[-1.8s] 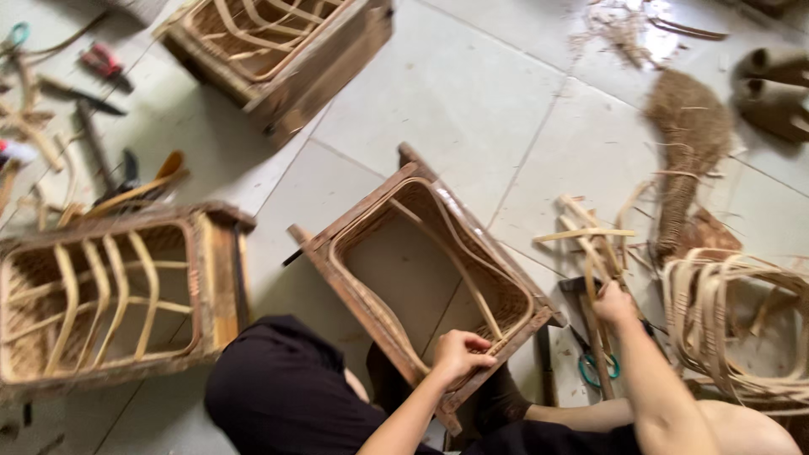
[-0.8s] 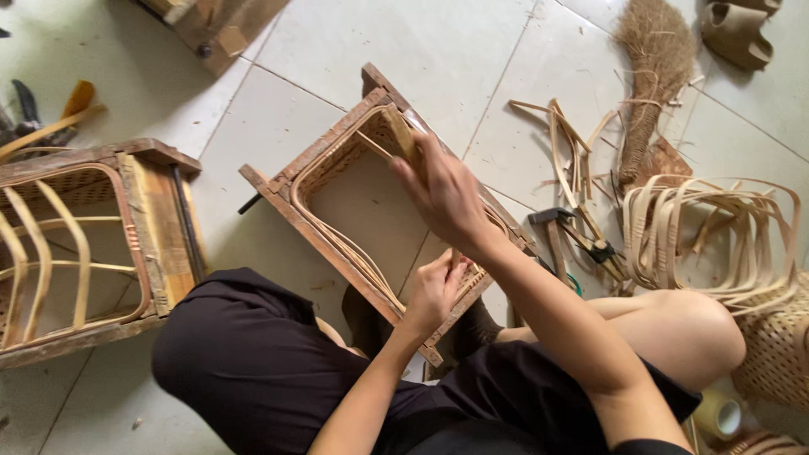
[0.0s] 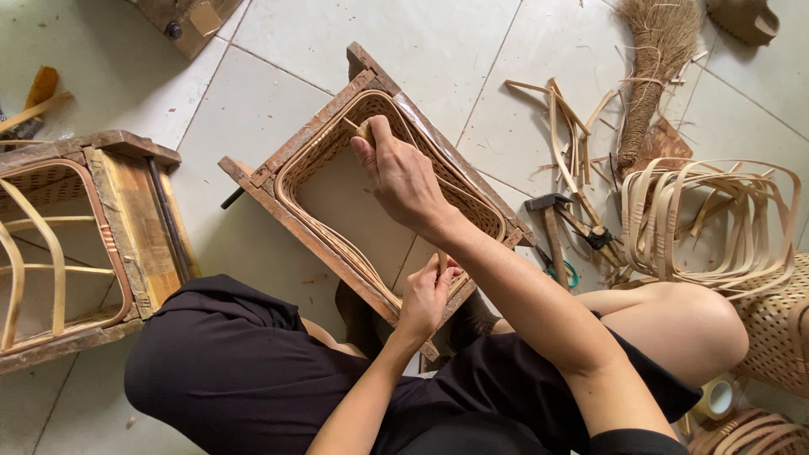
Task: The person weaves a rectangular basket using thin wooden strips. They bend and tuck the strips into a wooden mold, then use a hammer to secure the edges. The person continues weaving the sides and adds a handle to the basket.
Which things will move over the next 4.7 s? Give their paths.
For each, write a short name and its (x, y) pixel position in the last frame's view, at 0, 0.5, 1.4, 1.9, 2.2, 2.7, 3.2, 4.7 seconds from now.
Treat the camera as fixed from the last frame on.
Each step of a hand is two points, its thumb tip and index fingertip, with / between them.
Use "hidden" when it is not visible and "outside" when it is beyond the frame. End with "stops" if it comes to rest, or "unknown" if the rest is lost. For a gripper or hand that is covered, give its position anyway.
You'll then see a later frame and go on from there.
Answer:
wooden mold with woven basket: (377, 202) (377, 202) (377, 202) (393, 193) (389, 186) (396, 122) (384, 116) (388, 180)
long bamboo strip: (404, 190) (389, 189) (390, 205) (405, 170) stops
hammer with wooden handle: (552, 234) (552, 234) (552, 234) (552, 234) (552, 234) (552, 234) (552, 234) (528, 235)
left hand: (451, 267)/(454, 262) (435, 242)/(439, 253) (425, 233)/(429, 243) (395, 197)/(397, 184) outside/(511, 430) (281, 294)/(315, 189) (355, 214)/(375, 171) (415, 269)/(422, 229)
right hand: (356, 137)/(370, 143) (346, 160)/(342, 136) (321, 166)/(317, 144) (423, 310)/(413, 283) (411, 302)/(396, 260) (500, 197)/(477, 172) (459, 207)/(462, 204) (512, 251)/(517, 227)

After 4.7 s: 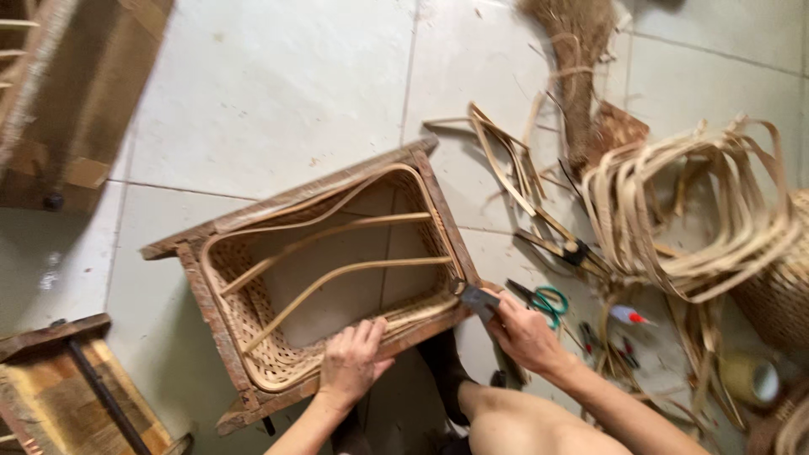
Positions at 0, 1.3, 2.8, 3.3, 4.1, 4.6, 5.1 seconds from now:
wooden mold with woven basket: (326, 281) (331, 274) (329, 277) (331, 276) (332, 273) (332, 265) (332, 265)
short bamboo strip: hidden hidden (541, 158) (424, 246) stops
hammer with wooden handle: (490, 312) (443, 177) (419, 222) stops
left hand: (388, 363)/(381, 319) (350, 200)/(324, 168) (404, 358)/(394, 323) (405, 352)/(396, 324) (403, 326)/(394, 324) (410, 316)/(383, 287) (342, 198)/(335, 188)
right hand: (486, 317)/(483, 288) (439, 196)/(444, 178) (580, 155)/(583, 159) (403, 178)/(393, 185) (392, 177)/(387, 187) (385, 181)/(390, 192) (380, 185)/(389, 191)

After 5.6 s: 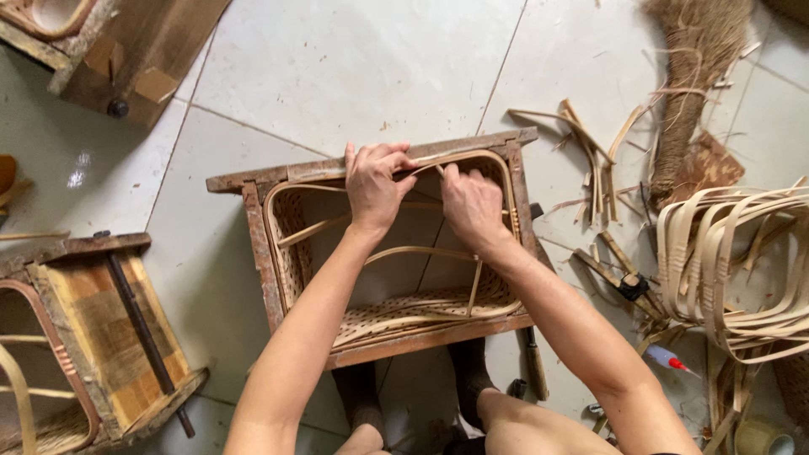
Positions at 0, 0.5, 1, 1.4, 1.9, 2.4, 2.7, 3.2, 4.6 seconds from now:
wooden mold with woven basket: (389, 246) (392, 251) (390, 253) (376, 260) (381, 258) (388, 258) (390, 255) (390, 256) (393, 250)
short bamboo strip: hidden hidden hidden (575, 132) (613, 189) (479, 266) (438, 268) (441, 266) (441, 256)
left hand: (414, 177)/(411, 166) (412, 360)/(405, 314) (408, 359)/(406, 327) (407, 364)/(399, 334) (410, 362)/(401, 325) (411, 357)/(403, 329) (410, 360)/(403, 330) (417, 354)/(399, 325) (384, 182)/(386, 172)
right hand: (445, 172)/(452, 181) (433, 338)/(430, 304) (447, 347)/(426, 321) (563, 195)/(541, 190) (647, 208)/(652, 214) (483, 181)/(465, 180) (430, 183)/(421, 190) (426, 188)/(426, 195) (416, 190)/(425, 191)

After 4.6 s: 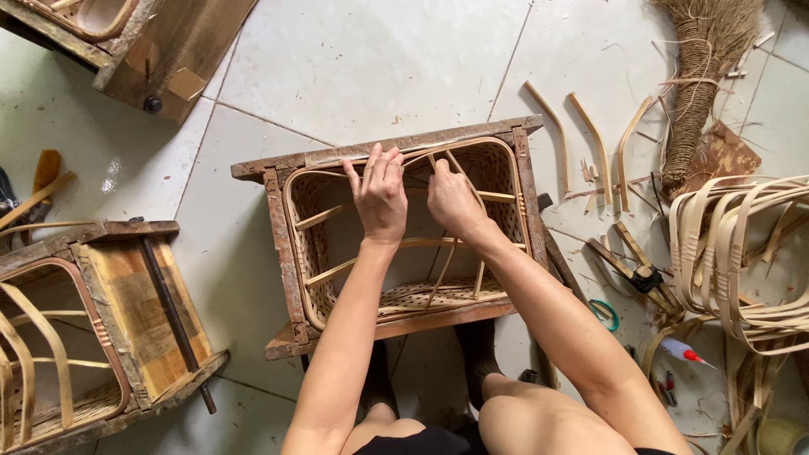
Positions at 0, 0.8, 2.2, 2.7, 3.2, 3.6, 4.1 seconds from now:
long bamboo strip: (331, 214) (331, 214) (349, 162) (503, 198) (594, 220) stops
long bamboo strip: (415, 241) (415, 241) (415, 241) (415, 241) (403, 224) (406, 224) (410, 228)
short bamboo strip: (454, 240) (449, 239) (426, 203) stops
left hand: (398, 166)/(400, 156) (399, 161)/(399, 153) (303, 242)/(268, 219) (416, 160)/(392, 129) (408, 162)/(389, 133) (405, 163)/(389, 133) (403, 167)/(391, 137)
right hand: (430, 175)/(438, 177) (427, 180)/(431, 177) (332, 136)/(314, 149) (486, 142)/(478, 140) (292, 242)/(281, 235) (298, 243)/(287, 232) (296, 244)/(288, 228)

